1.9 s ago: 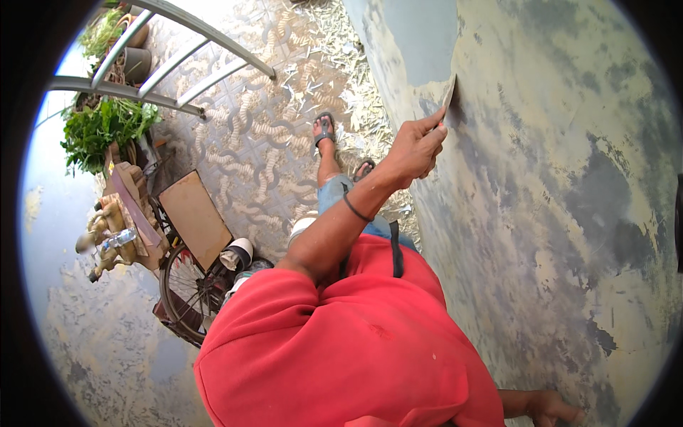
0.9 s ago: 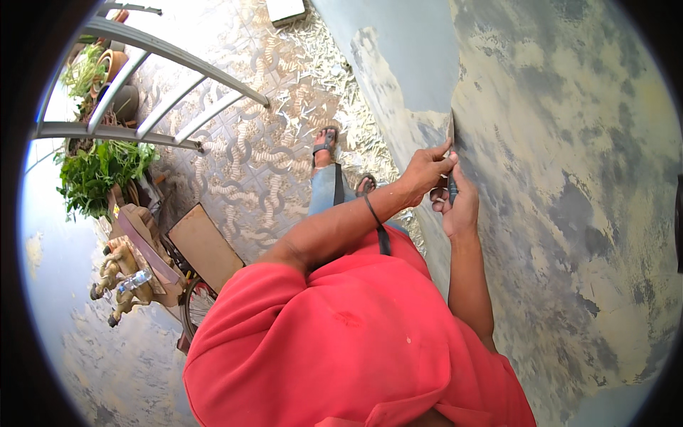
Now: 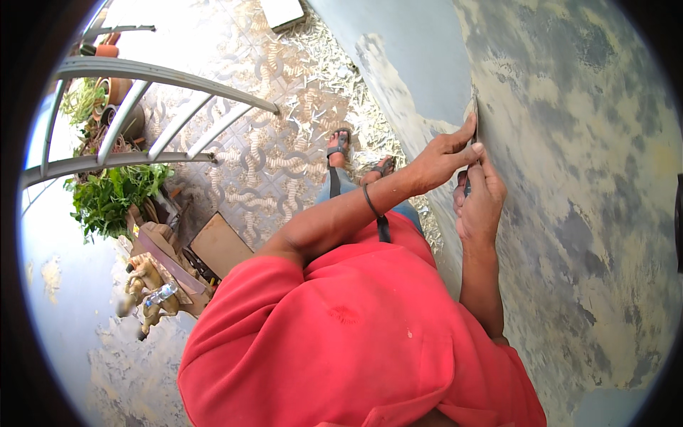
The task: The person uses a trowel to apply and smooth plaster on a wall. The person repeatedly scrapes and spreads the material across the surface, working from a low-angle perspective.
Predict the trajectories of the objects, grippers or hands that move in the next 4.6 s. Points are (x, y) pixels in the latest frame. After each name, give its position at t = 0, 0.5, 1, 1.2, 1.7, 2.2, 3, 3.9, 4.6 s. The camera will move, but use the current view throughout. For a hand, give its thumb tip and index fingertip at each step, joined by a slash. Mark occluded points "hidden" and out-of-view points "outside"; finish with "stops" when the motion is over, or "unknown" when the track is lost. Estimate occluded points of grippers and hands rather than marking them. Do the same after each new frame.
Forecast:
metal scraper trowel with dark handle: (474, 137) (470, 128) (479, 129) (469, 105) (463, 101) (461, 119) (455, 151) (449, 142) (451, 159)
left hand: (479, 147)/(470, 117) (478, 141)/(471, 117) (487, 144)/(476, 105) (483, 117)/(470, 90) (483, 115)/(459, 80) (476, 137)/(458, 97) (464, 183)/(454, 142) (460, 175)/(451, 135) (459, 183)/(452, 143)
right hand: (474, 157)/(466, 143) (472, 151)/(465, 136) (473, 152)/(466, 136) (472, 130)/(461, 118) (462, 120)/(453, 110) (461, 133)/(453, 120) (438, 171)/(440, 168) (431, 164)/(437, 160) (431, 174)/(433, 169)

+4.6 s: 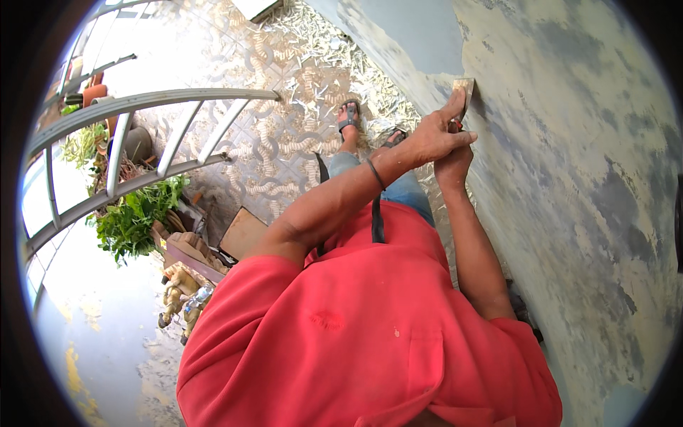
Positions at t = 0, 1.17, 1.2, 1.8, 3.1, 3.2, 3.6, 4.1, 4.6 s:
metal scraper trowel with dark handle: (460, 113) (467, 116) (467, 116) (467, 104) (462, 100) (466, 103) (468, 106) (469, 99) (466, 94)
left hand: (473, 140)/(458, 95) (472, 135)/(462, 95) (474, 133)/(463, 96) (473, 118)/(461, 86) (471, 117)/(459, 89) (471, 112)/(460, 87) (473, 119)/(462, 91) (473, 107)/(459, 80) (474, 107)/(464, 83)
right hand: (441, 133)/(443, 127) (460, 134)/(451, 131) (466, 136)/(454, 133) (461, 130)/(464, 114) (461, 129)/(465, 114) (462, 123)/(464, 107) (466, 132)/(457, 119) (470, 125)/(465, 110) (470, 124)/(463, 110)

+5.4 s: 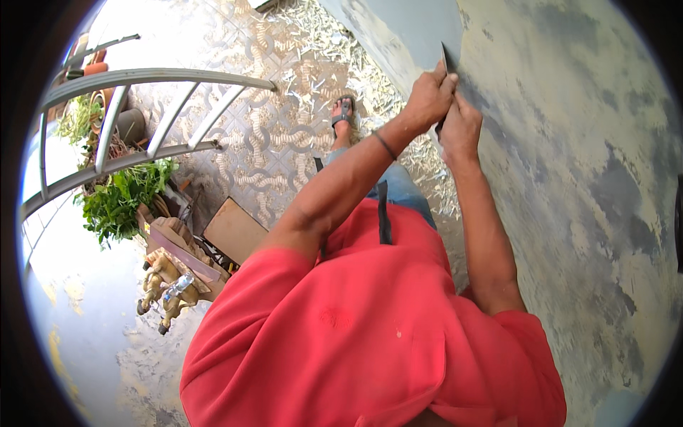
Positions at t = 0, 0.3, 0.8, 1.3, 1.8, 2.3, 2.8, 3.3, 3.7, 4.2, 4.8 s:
metal scraper trowel with dark handle: (447, 68) (464, 93) (461, 93) (455, 89) (456, 91) (458, 93) (462, 100) (465, 84) stops
left hand: (458, 82)/(447, 71) (468, 102)/(459, 79) (462, 101)/(453, 78) (460, 106)/(453, 79) (461, 101)/(450, 77) (460, 95)/(448, 76) (468, 109)/(458, 86) (464, 96)/(475, 116) (464, 92)/(473, 113) (462, 94)/(472, 112) (462, 97)/(467, 118)
right hand: (452, 93)/(445, 85) (461, 116)/(457, 102) (454, 115)/(453, 102) (450, 118)/(450, 104) (449, 114)/(449, 102) (453, 108)/(448, 97) (461, 126)/(454, 111) (468, 113)/(464, 99) (466, 109)/(461, 93) (464, 111)/(458, 98) (459, 113)/(457, 99)

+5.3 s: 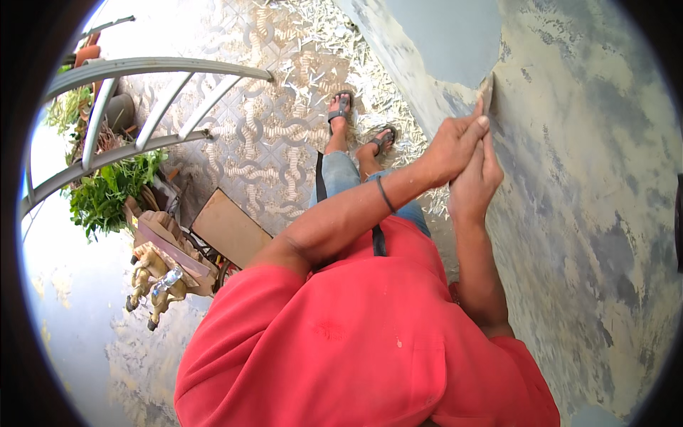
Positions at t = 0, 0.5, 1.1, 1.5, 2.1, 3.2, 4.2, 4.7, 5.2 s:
metal scraper trowel with dark handle: (487, 101) (480, 98) (490, 101) (495, 102) (462, 135) (478, 120) (478, 116) (459, 80) (448, 155)
left hand: (481, 117)/(485, 132) (477, 113)/(482, 131) (486, 121)/(490, 137) (488, 113)/(491, 132) (467, 141)/(465, 120) (473, 135)/(474, 120) (473, 128)/(479, 131) (464, 98)/(471, 105) (416, 117)/(406, 109)
right hand: (482, 135)/(482, 114) (475, 132)/(475, 111) (483, 137)/(484, 117) (485, 140)/(484, 119) (463, 154)/(455, 139) (473, 149)/(470, 131) (471, 144)/(469, 126) (462, 109)/(457, 96) (443, 175)/(444, 179)

